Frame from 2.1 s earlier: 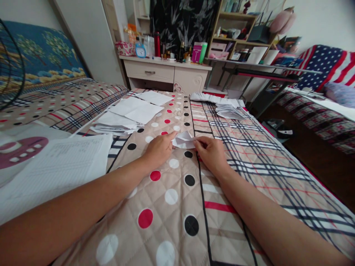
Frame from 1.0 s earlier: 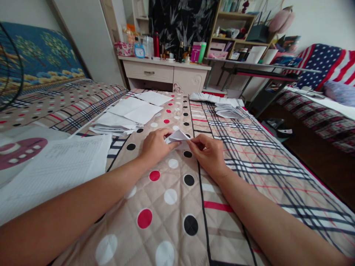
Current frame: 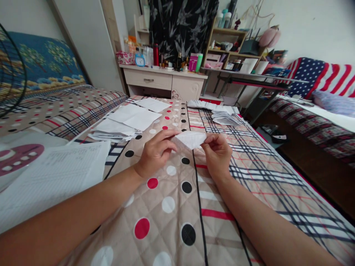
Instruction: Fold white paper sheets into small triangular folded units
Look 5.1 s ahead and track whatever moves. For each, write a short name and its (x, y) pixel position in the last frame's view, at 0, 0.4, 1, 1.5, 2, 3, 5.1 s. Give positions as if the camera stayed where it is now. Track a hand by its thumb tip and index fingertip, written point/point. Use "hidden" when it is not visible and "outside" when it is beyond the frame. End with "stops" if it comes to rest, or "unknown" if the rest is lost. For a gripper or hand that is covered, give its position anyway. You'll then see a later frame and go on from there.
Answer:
small folded white paper unit: (191, 139) (193, 140) (185, 145) (182, 147) (218, 126) (225, 121) (226, 122)
left hand: (170, 146)/(176, 151) (173, 149)/(182, 155) (171, 143)/(170, 132) (171, 137)/(175, 132) (170, 136)/(172, 133) (172, 139)/(174, 136) (56, 231)/outside
right hand: (202, 141)/(207, 143) (203, 141)/(208, 140) (199, 145)/(198, 145) (195, 143)/(195, 148) (229, 128)/(229, 128) (234, 127)/(235, 126) (172, 154)/(172, 156)

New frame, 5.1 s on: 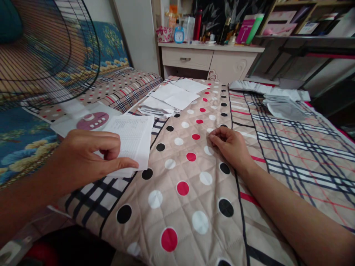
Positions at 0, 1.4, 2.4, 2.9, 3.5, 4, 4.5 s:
white paper sheet with printed table: (126, 140) hidden (208, 128) (221, 117) (221, 133) (217, 123) (220, 118)
right hand: (211, 136)/(210, 138) (210, 136)/(209, 139) (233, 136)/(221, 134) (237, 126)/(237, 128) (233, 135)/(232, 128) (237, 128)/(232, 126) (251, 117)/(245, 122)

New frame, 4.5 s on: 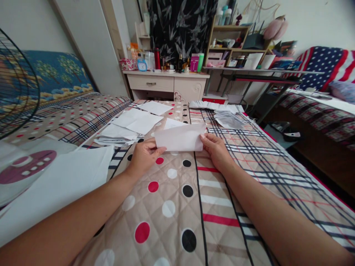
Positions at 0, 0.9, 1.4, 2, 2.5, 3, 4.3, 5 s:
white paper sheet with printed table: (179, 138) (180, 147) (181, 153) stops
left hand: (165, 148)/(166, 149) (170, 149)/(167, 152) (166, 147)/(160, 156) (162, 143)/(162, 142) (165, 145)/(161, 143) (165, 146)/(161, 144) (165, 147)/(158, 133) (165, 146)/(158, 134)
right hand: (199, 136)/(198, 140) (197, 139)/(198, 141) (197, 138)/(197, 140) (197, 140)/(196, 140) (197, 140)/(203, 143) (198, 139)/(205, 143) (197, 140)/(206, 135) (197, 140)/(204, 134)

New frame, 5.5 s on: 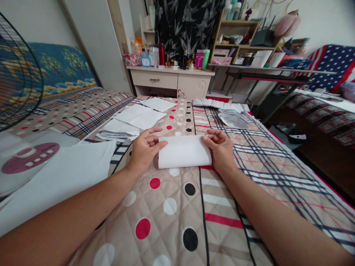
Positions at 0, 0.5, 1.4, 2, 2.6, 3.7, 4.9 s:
white paper sheet with printed table: (184, 152) (184, 152) (183, 158) (183, 159) (185, 158) (187, 158) (182, 160)
left hand: (169, 143)/(162, 130) (168, 143)/(162, 131) (168, 149)/(168, 141) (171, 152)/(175, 155) (180, 165)/(175, 153) (170, 171)/(172, 155) (182, 176)/(180, 162)
right hand: (202, 137)/(209, 132) (202, 137)/(208, 132) (196, 147)/(200, 141) (195, 148)/(198, 143) (195, 148)/(197, 143) (147, 189)/(162, 150) (189, 150)/(190, 134)

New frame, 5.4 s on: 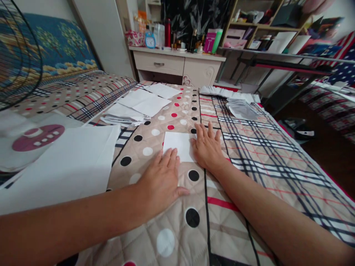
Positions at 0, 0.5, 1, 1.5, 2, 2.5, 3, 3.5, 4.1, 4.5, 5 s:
white paper sheet with printed table: (184, 147) (183, 146) (183, 140) (181, 136) (179, 131) (190, 123) (189, 130) (173, 157) (180, 183) (187, 169) (183, 144)
left hand: (189, 189)/(179, 159) (157, 166)/(157, 163) (170, 149)/(172, 150) (171, 145)/(171, 149) (159, 137)/(160, 140) (160, 130)/(160, 131) (165, 125)/(165, 126) (171, 138)/(169, 140) (176, 154)/(177, 158) (167, 145)/(165, 148) (161, 131)/(159, 133)
right hand: (194, 138)/(197, 124) (193, 138)/(196, 125) (184, 145)/(182, 136) (187, 146)/(182, 146) (198, 134)/(195, 136) (206, 127)/(206, 125) (205, 125)/(206, 123) (195, 132)/(194, 135) (185, 152)/(187, 158) (193, 144)/(198, 149) (207, 126)/(208, 127)

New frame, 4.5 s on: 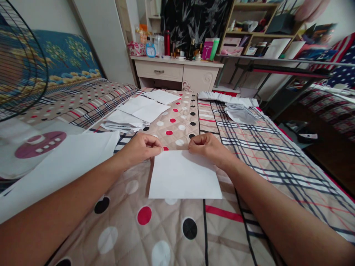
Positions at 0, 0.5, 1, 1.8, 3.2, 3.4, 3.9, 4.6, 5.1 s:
white paper sheet with printed table: (184, 175) (180, 150) (192, 126) (181, 138) (183, 131) (184, 132) (187, 133) stops
left hand: (164, 151)/(163, 154) (158, 137)/(157, 139) (161, 134)/(159, 132) (168, 154)/(171, 150) (176, 131)/(175, 133) (176, 130)/(176, 133) stops
right hand: (190, 150)/(195, 155) (204, 131)/(205, 133) (201, 128)/(199, 125) (188, 143)/(185, 143) (190, 136)/(197, 141) (191, 135)/(194, 140) (197, 130)/(198, 135) (200, 129)/(206, 136) (201, 129)/(207, 136)

